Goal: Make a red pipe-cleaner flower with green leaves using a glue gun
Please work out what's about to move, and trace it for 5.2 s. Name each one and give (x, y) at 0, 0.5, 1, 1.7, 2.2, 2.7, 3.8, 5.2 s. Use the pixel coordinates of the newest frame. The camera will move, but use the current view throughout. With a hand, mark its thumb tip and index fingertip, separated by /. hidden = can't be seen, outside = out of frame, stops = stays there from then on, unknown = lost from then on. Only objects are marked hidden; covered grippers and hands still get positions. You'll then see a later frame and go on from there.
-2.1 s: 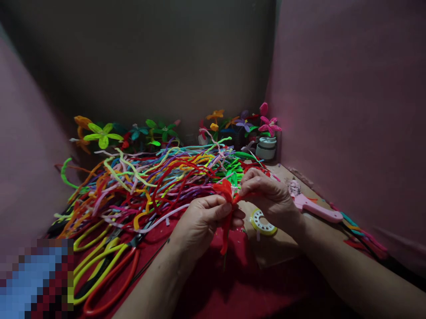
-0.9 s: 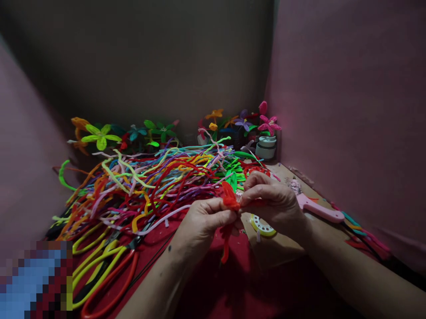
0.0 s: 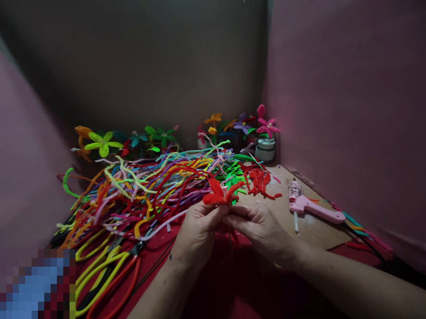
red pipe-cleaner flower: (222, 197) (226, 198) (225, 193) (226, 196) (227, 197) (234, 201) stops
left hand: (231, 206)/(232, 207) (234, 209)/(236, 217) (233, 206)/(237, 214) (232, 210)/(235, 197) (229, 212)/(237, 205) (229, 214)/(238, 216) (227, 213)/(231, 226) (232, 218)/(234, 221)
right hand: (224, 220)/(210, 215) (230, 221)/(224, 226) (231, 211)/(229, 223) (228, 218)/(225, 222) (243, 201)/(243, 196) (245, 200)/(246, 204) (258, 190)/(256, 193) (246, 222)/(239, 216)

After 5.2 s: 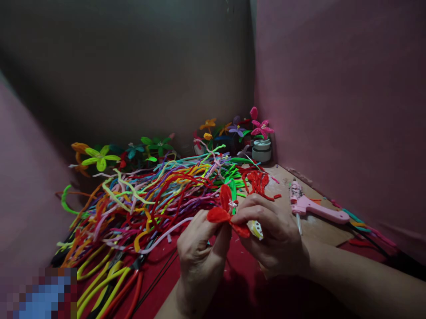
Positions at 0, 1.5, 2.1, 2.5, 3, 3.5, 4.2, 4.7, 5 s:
red pipe-cleaner flower: (228, 211) (201, 192) (201, 192) (201, 192) (201, 192) (199, 194) (203, 200) (226, 213) (223, 211)
red pipe-cleaner petal: hidden hidden hidden hidden (253, 175) (255, 166) (249, 186) (246, 203) (241, 202)
left hand: (229, 226)/(232, 228) (210, 203)/(207, 215) (211, 203)/(208, 214) (212, 204)/(208, 216) (212, 205)/(211, 214) (212, 204)/(209, 214) (214, 214)/(219, 214) (233, 231)/(236, 230) (231, 229)/(231, 226)
right hand: (243, 230)/(233, 225) (261, 187)/(260, 189) (268, 184)/(260, 181) (257, 180)/(258, 179) (254, 174)/(257, 171) (255, 161)/(254, 160) (250, 184)/(250, 179) (251, 206)/(238, 193) (272, 192)/(265, 185)

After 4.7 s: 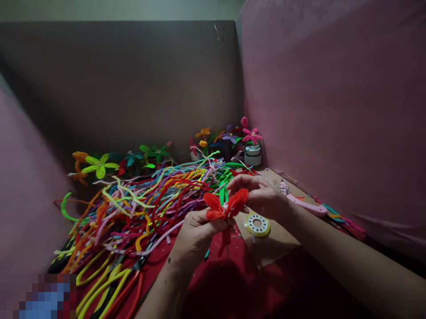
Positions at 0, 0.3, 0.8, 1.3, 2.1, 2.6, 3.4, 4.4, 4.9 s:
red pipe-cleaner flower: (220, 208) (218, 206) (211, 198) (208, 194) (181, 188) (186, 190) (188, 191) stops
pink glue gun: (293, 199) (292, 200) (290, 200) (274, 197) (230, 187) (226, 191) (228, 192) stops
red pipe-cleaner petal: (238, 198) (233, 198) (224, 193) (226, 192) (193, 182) (198, 185) stops
left hand: (227, 223)/(229, 222) (225, 221)/(225, 219) (222, 211)/(219, 207) (218, 206)/(215, 202) (190, 197)/(186, 196) (196, 197)/(195, 195) stops
right hand: (241, 200)/(231, 191) (260, 190)/(254, 184) (297, 203)/(288, 185) unknown

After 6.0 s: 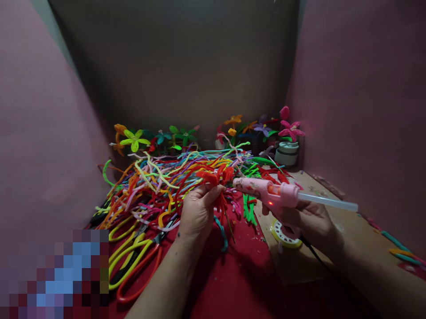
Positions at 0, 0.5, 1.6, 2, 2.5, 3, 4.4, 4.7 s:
red pipe-cleaner flower: (215, 177) (214, 177) (231, 184) (235, 188) (243, 198) (249, 201) (255, 201) (256, 203)
pink glue gun: (272, 194) (298, 201) (345, 216) stops
red pipe-cleaner petal: (228, 175) (226, 175) (253, 183) (265, 187) (307, 195) (316, 194) (279, 207) (280, 213)
left hand: (224, 187)/(222, 186) (223, 186)/(220, 185) (242, 200)/(237, 195) (244, 205)/(244, 202) (253, 213)/(256, 214) (254, 214)/(257, 230) (259, 220)/(262, 223) (259, 220)/(261, 224)
right hand: (273, 208)/(256, 193) (303, 217)/(297, 203) (272, 212)/(262, 202) (260, 197)/(259, 188) (304, 200)/(299, 197) (309, 196)/(310, 196) (271, 205)/(269, 203) (268, 209)/(272, 209)

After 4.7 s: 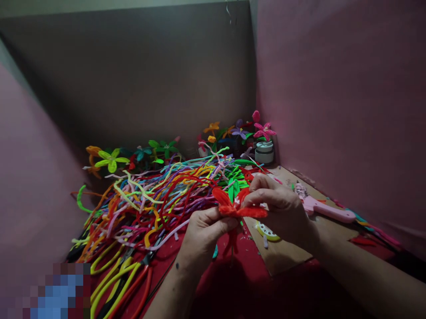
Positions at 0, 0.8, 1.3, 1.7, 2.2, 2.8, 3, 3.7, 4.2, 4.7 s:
red pipe-cleaner flower: (234, 206) (221, 202) (222, 203) (218, 203) (217, 208) (219, 205) (216, 205) (227, 213) (238, 211) (237, 204)
red pipe-cleaner petal: (252, 213) (235, 202) (233, 205) (218, 217) (209, 223) (206, 215) (201, 214) (215, 226) (233, 223) (217, 211)
left hand: (238, 222)/(239, 225) (228, 216)/(230, 212) (229, 218)/(233, 218) (230, 212)/(230, 205) (232, 217)/(233, 215) (230, 214)/(230, 215) (228, 213)/(226, 211) (239, 224)/(238, 226) (238, 226)/(239, 235) (238, 224)/(242, 231)
right hand: (242, 210)/(244, 210) (243, 209)/(246, 199) (229, 228)/(227, 237) (230, 220)/(229, 232) (229, 229)/(222, 230) (228, 225)/(226, 234) (231, 221)/(229, 219) (241, 207)/(234, 195) (248, 221)/(245, 229) (244, 215)/(246, 224)

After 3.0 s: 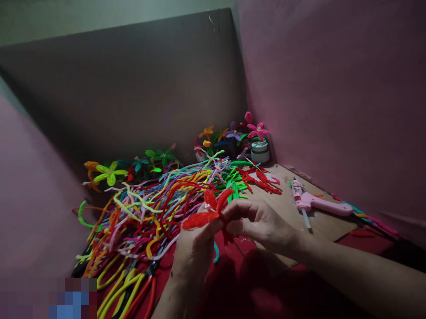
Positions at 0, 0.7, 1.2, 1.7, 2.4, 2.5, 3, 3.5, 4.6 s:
red pipe-cleaner flower: (212, 211) (222, 218) (232, 215) (232, 208) (210, 200) (209, 199) (207, 199) (208, 198) (220, 203)
red pipe-cleaner petal: (197, 221) (211, 232) (229, 228) (213, 217) (195, 204) (195, 202) (194, 202) (196, 200) (207, 206)
red pipe-cleaner petal: hidden hidden hidden hidden hidden hidden (259, 174) (256, 169) (241, 193)
left hand: (224, 218)/(222, 216) (235, 227)/(234, 229) (234, 229)/(236, 238) (234, 227)/(239, 234) (221, 211)/(222, 220) (220, 209)/(220, 219) (218, 209)/(217, 216) (219, 208)/(216, 216) (233, 218)/(229, 210)
right hand: (227, 226)/(225, 223) (234, 212)/(228, 200) (241, 225)/(238, 233) (238, 219)/(240, 228) (263, 173)/(260, 175) (267, 177)/(264, 178) (264, 184)/(263, 178) (265, 174)/(263, 176) (241, 200)/(240, 199)

